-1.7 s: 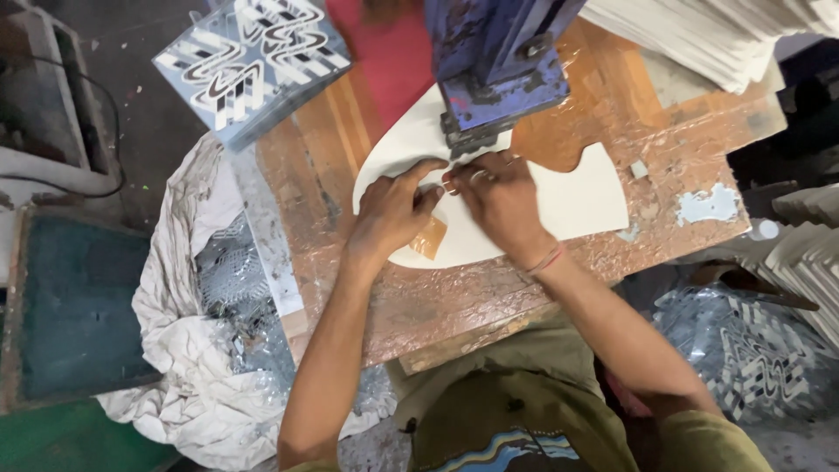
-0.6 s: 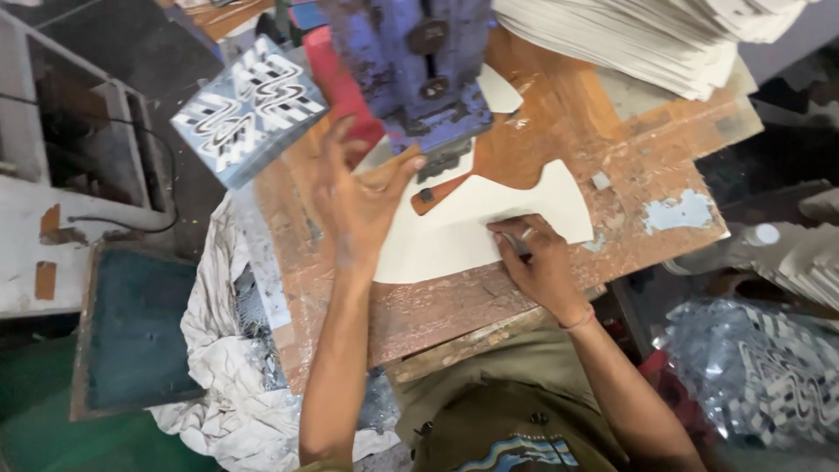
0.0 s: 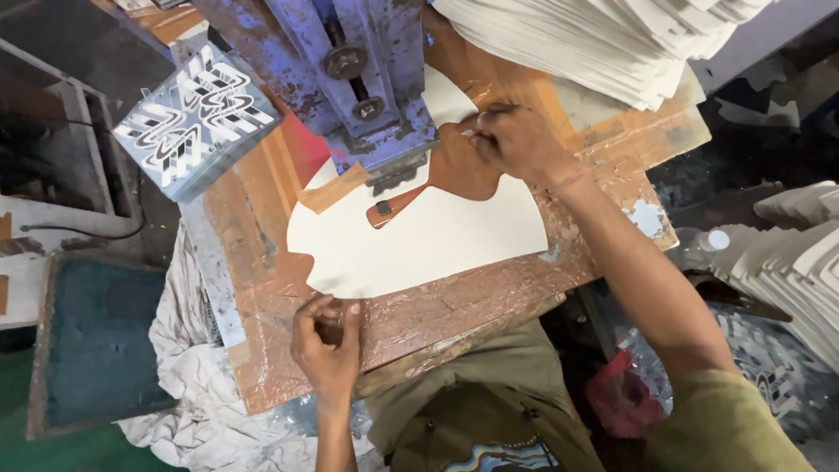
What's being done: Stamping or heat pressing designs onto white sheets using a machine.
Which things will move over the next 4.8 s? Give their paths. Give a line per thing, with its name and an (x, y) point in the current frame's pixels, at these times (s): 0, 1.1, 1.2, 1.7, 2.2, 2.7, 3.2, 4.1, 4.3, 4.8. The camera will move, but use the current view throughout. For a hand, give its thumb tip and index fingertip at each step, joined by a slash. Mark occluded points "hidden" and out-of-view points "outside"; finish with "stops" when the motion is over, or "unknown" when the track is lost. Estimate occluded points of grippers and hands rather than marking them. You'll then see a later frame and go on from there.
left hand: (355, 306)/(330, 298) (368, 306)/(341, 293) (367, 306)/(341, 294) (368, 306)/(345, 293) (366, 307)/(347, 296) (368, 307)/(349, 296) stops
right hand: (478, 139)/(464, 129) (460, 159)/(458, 140) (460, 154)/(460, 151) (475, 163)/(465, 138) (497, 159)/(493, 155) (511, 167)/(509, 163) (560, 155)/(563, 154) (488, 124)/(480, 114) (486, 124)/(479, 117) (484, 128)/(494, 123)

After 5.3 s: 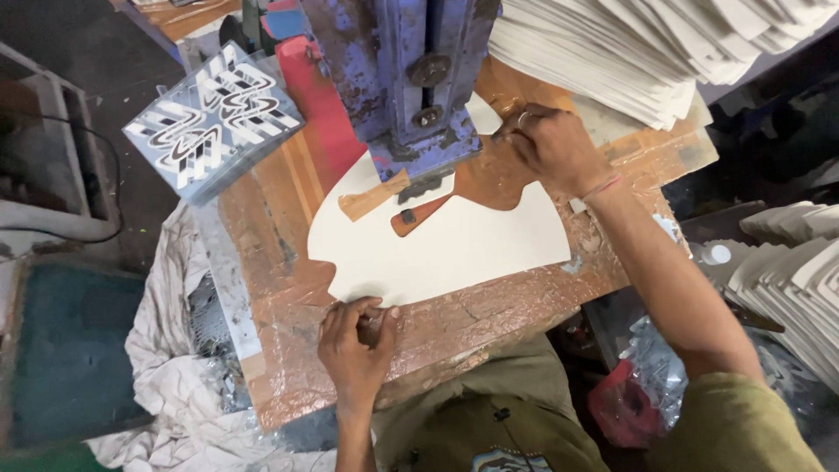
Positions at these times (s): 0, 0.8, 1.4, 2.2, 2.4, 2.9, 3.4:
piece of brown adhesive tape: hidden hidden hidden (529, 113) (508, 77) (488, 24) (573, 28)
right hand: (511, 139)/(508, 136) (514, 155)/(507, 145) (541, 140)/(528, 133) (538, 103)/(534, 100) (516, 74)/(514, 72) (483, 29)/(486, 19) (599, 23)/(595, 24)

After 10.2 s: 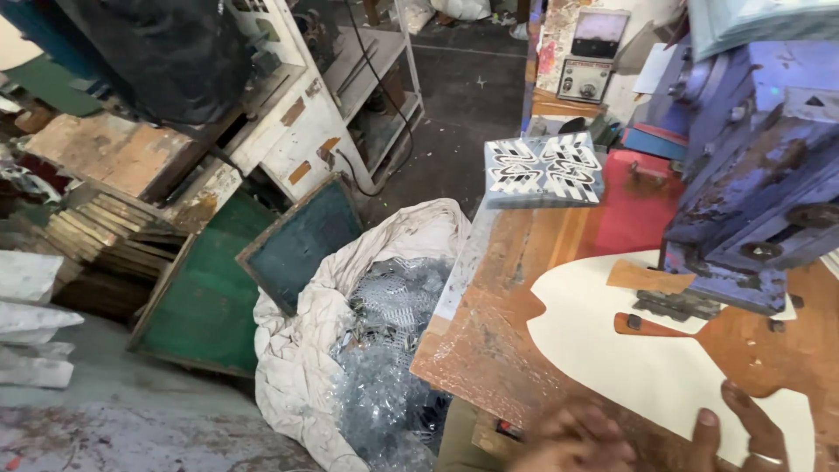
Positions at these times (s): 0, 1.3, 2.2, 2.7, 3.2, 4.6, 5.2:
white shoe-upper cutout sheet: (629, 362) (603, 357) (589, 346) stops
left hand: (568, 421)/(574, 393) (611, 394)/(617, 352) (678, 341)/(687, 293) (688, 342)/(697, 293) (686, 344)/(697, 293) (688, 338)/(696, 290) (681, 330)/(696, 293)
right hand: (709, 412)/(725, 410) (738, 387)/(744, 374) (716, 324)/(716, 316) (725, 299)/(718, 288) (723, 303)/(717, 285) (725, 297)/(722, 285) (714, 320)/(716, 306)

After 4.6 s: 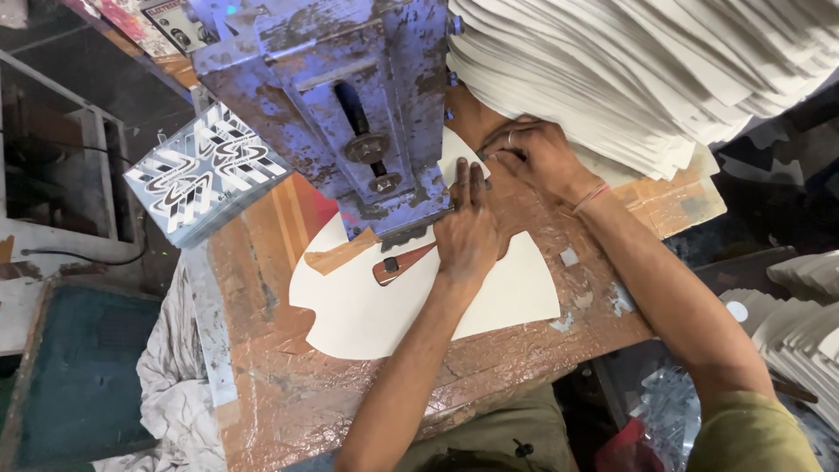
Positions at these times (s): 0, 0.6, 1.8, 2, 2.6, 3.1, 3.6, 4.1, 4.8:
right hand: (495, 159)/(486, 150) (495, 191)/(491, 176) (494, 184)/(496, 176) (493, 186)/(494, 178) (492, 191)/(497, 184) (492, 189)/(500, 176) (492, 189)/(492, 180) (494, 202)/(488, 186) (510, 194)/(496, 182)

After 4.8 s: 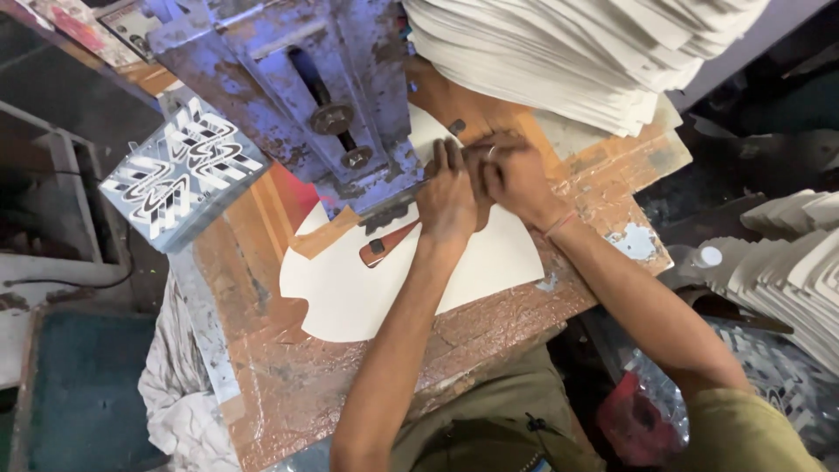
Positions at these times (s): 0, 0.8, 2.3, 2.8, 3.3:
left hand: (465, 182)/(448, 139) (481, 329)/(481, 285) (400, 284)/(370, 250) (401, 287)/(370, 254) (400, 288)/(375, 257)
right hand: (487, 166)/(472, 155) (482, 108)/(484, 149) (465, 180)/(456, 173) (465, 181)/(455, 175) (486, 193)/(478, 179)

